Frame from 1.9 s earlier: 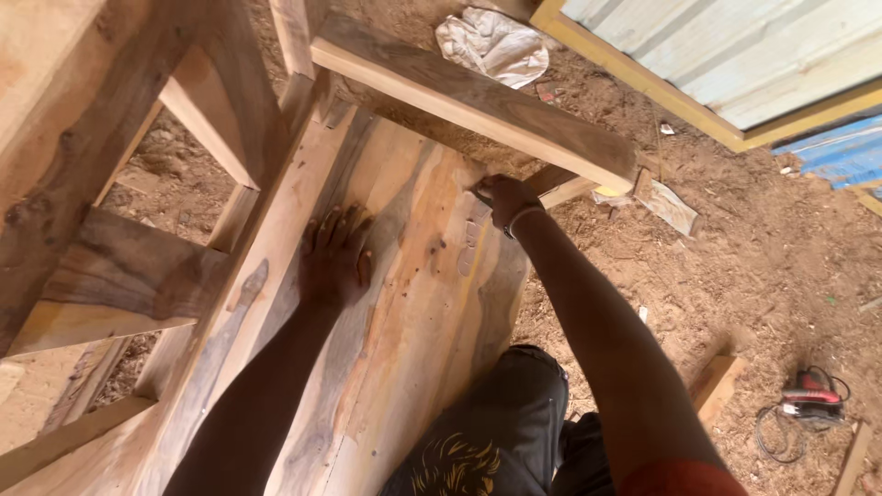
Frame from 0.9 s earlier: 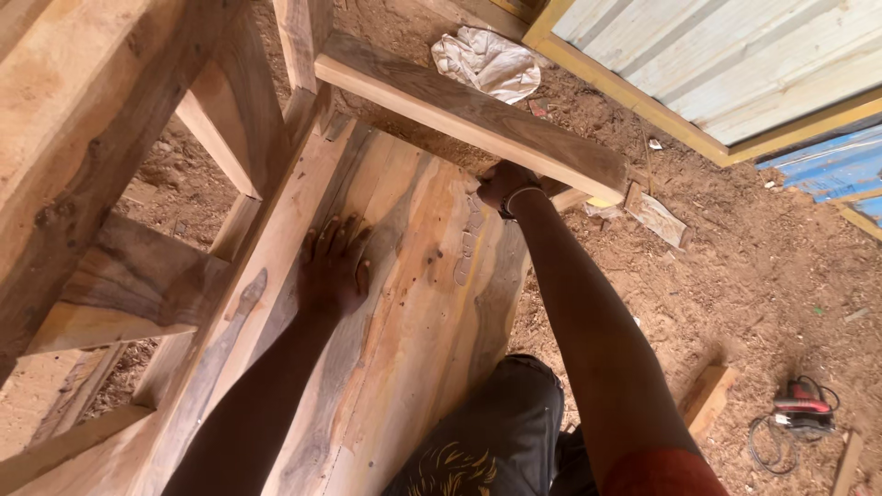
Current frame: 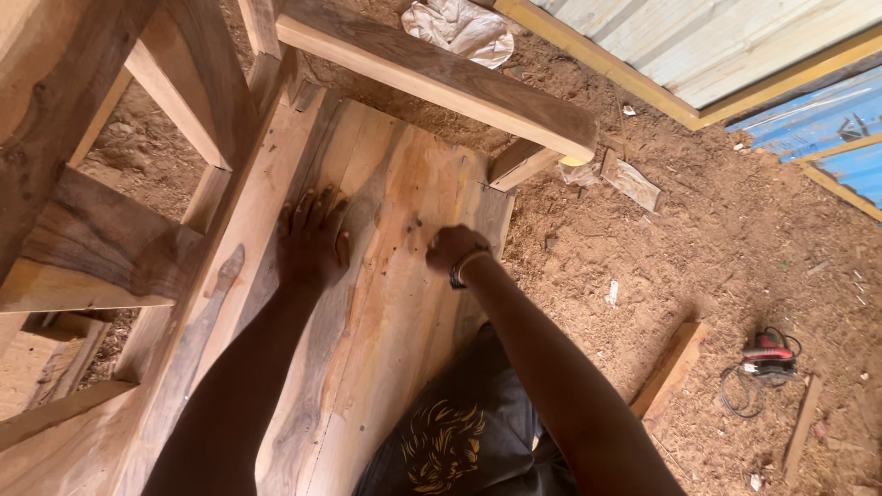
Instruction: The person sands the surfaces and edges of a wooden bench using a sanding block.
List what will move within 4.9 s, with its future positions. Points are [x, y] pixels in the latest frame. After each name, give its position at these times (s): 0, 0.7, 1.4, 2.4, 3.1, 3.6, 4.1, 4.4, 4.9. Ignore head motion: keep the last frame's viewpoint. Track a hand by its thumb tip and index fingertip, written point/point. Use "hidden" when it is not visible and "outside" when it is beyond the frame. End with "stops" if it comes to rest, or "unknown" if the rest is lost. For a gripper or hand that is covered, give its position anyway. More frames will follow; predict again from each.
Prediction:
small brown sanding block: [433, 249] [458, 147] [454, 233] [462, 188] [477, 138] [437, 186] [530, 261] [599, 277] [645, 294]
left hand: [342, 234]/[341, 199] [340, 229]/[339, 192] [345, 237]/[343, 202] [348, 237]/[345, 199] [355, 234]/[344, 201] [361, 239]/[355, 207] [351, 241]/[349, 204] [342, 246]/[335, 214] [350, 246]/[335, 224]
right hand: [431, 249]/[447, 258] [458, 138]/[470, 130] [445, 226]/[447, 234] [454, 182]/[472, 178] [475, 131]/[455, 123] [447, 190]/[424, 178] [534, 263]/[528, 247] [602, 276]/[598, 265] [656, 289]/[646, 279]

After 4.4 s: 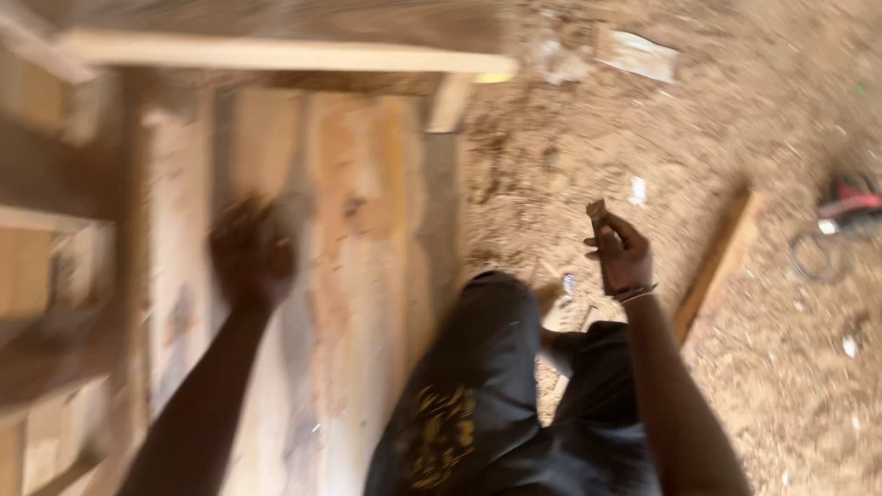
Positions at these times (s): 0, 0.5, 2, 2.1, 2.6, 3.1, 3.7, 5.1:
small brown sanding block: [599, 231] [656, 246] [491, 148] [498, 134] [484, 144] [473, 145] [470, 158] [460, 155]
left hand: [283, 236]/[268, 202] [286, 237]/[270, 214] [311, 196]/[299, 155] [311, 196]/[298, 157] [314, 205]/[302, 164] stops
right hand: [603, 231]/[599, 217] [672, 238]/[661, 226] [497, 177]/[482, 157] [497, 160]/[487, 141] [483, 159]/[484, 163] [461, 156]/[475, 131] [458, 163]/[465, 142] [458, 162]/[472, 172]

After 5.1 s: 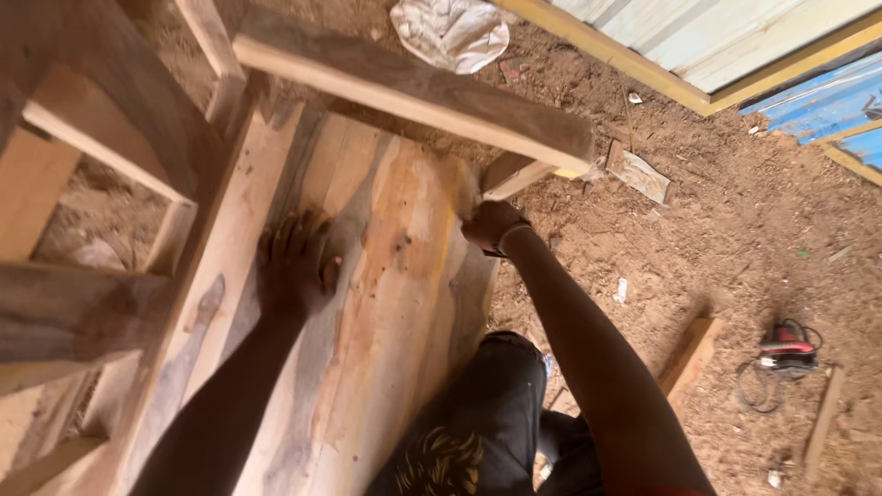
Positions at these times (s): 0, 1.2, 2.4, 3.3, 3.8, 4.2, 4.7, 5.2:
small brown sanding block: [469, 215] [472, 201] [491, 225] [507, 229] [498, 236] [484, 235] [464, 230] [479, 205]
right hand: [469, 222]/[479, 231] [468, 215]/[472, 205] [522, 259]/[503, 234] [510, 237]/[499, 239] [502, 250]/[486, 237] [503, 267]/[485, 247] [467, 240]/[465, 239] [482, 220]/[492, 234]

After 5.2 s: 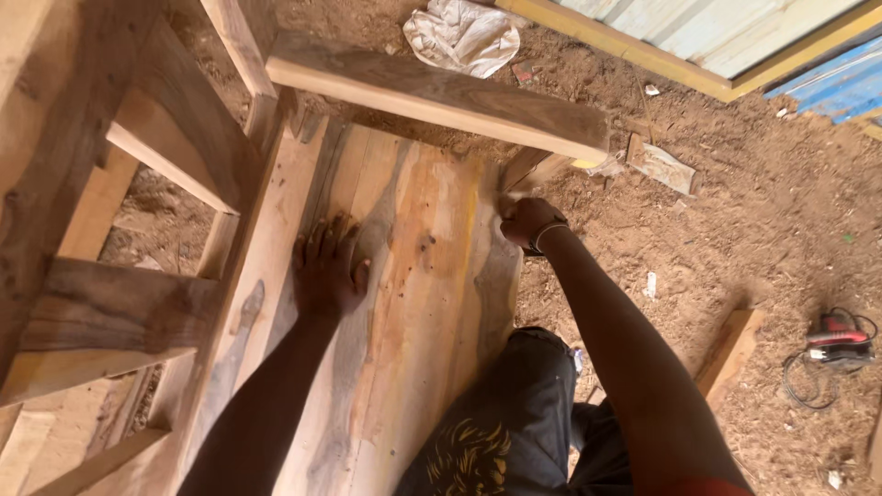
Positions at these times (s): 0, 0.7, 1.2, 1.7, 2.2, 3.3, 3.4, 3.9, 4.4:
small brown sanding block: [506, 208] [505, 253] [510, 256] [507, 266] [514, 258] [477, 253] [476, 265] [487, 243] [493, 242]
right hand: [508, 222]/[518, 237] [503, 253]/[497, 253] [529, 285]/[515, 266] [512, 278]/[505, 266] [522, 282]/[522, 283] [478, 266]/[481, 258] [479, 281]/[481, 273] [488, 251]/[491, 256] [504, 262]/[485, 240]

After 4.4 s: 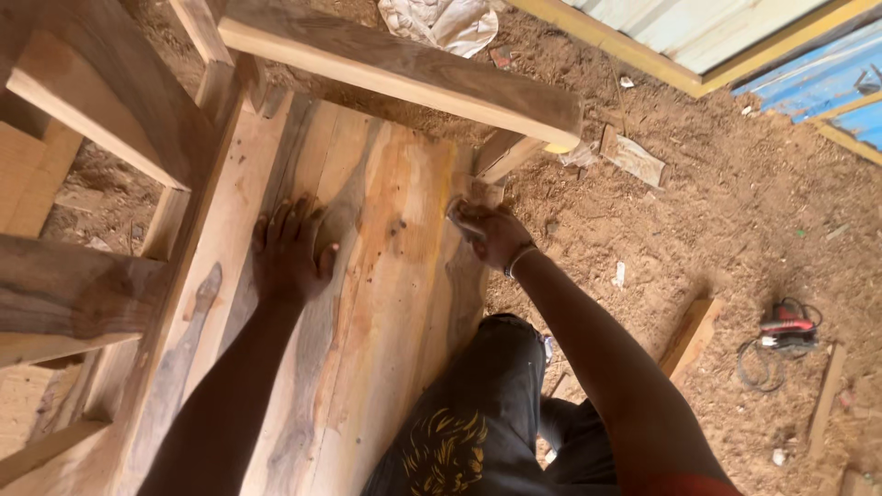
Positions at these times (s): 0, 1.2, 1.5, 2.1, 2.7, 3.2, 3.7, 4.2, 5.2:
small brown sanding block: [462, 218] [462, 219] [463, 216] [457, 175] [452, 175] [455, 239] [443, 272] [458, 246] [443, 297]
right hand: [473, 237]/[453, 216] [456, 227]/[470, 230] [474, 232]/[453, 209] [461, 185]/[458, 179] [461, 197]/[473, 191] [453, 237]/[469, 244] [458, 292]/[436, 268] [461, 256]/[463, 253] [436, 292]/[449, 301]

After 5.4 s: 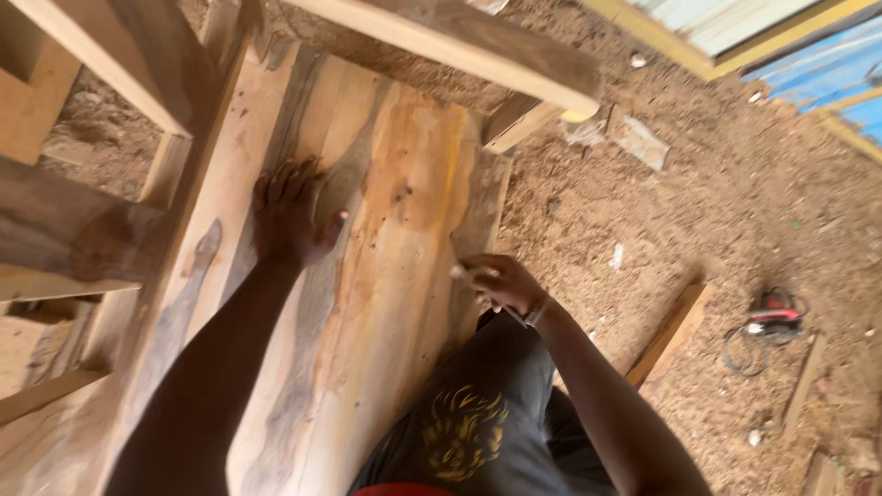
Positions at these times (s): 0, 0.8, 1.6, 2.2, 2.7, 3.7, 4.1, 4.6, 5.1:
small brown sanding block: [471, 274] [518, 158] [519, 141] [501, 168] [483, 155] [464, 161] [472, 216] [522, 220] [501, 145]
left hand: [341, 212]/[320, 171] [344, 208]/[322, 169] [342, 208]/[322, 169] [341, 211]/[319, 170] [332, 211]/[311, 168] [337, 214]/[314, 172] [308, 212]/[279, 171] [306, 214]/[282, 177] [324, 206]/[304, 164]
right hand: [467, 279]/[459, 269] [526, 165]/[507, 151] [515, 154]/[519, 140] [492, 183]/[507, 184] [475, 166]/[482, 155] [464, 158]/[479, 168] [476, 229]/[467, 212] [510, 232]/[513, 207] [519, 158]/[495, 145]

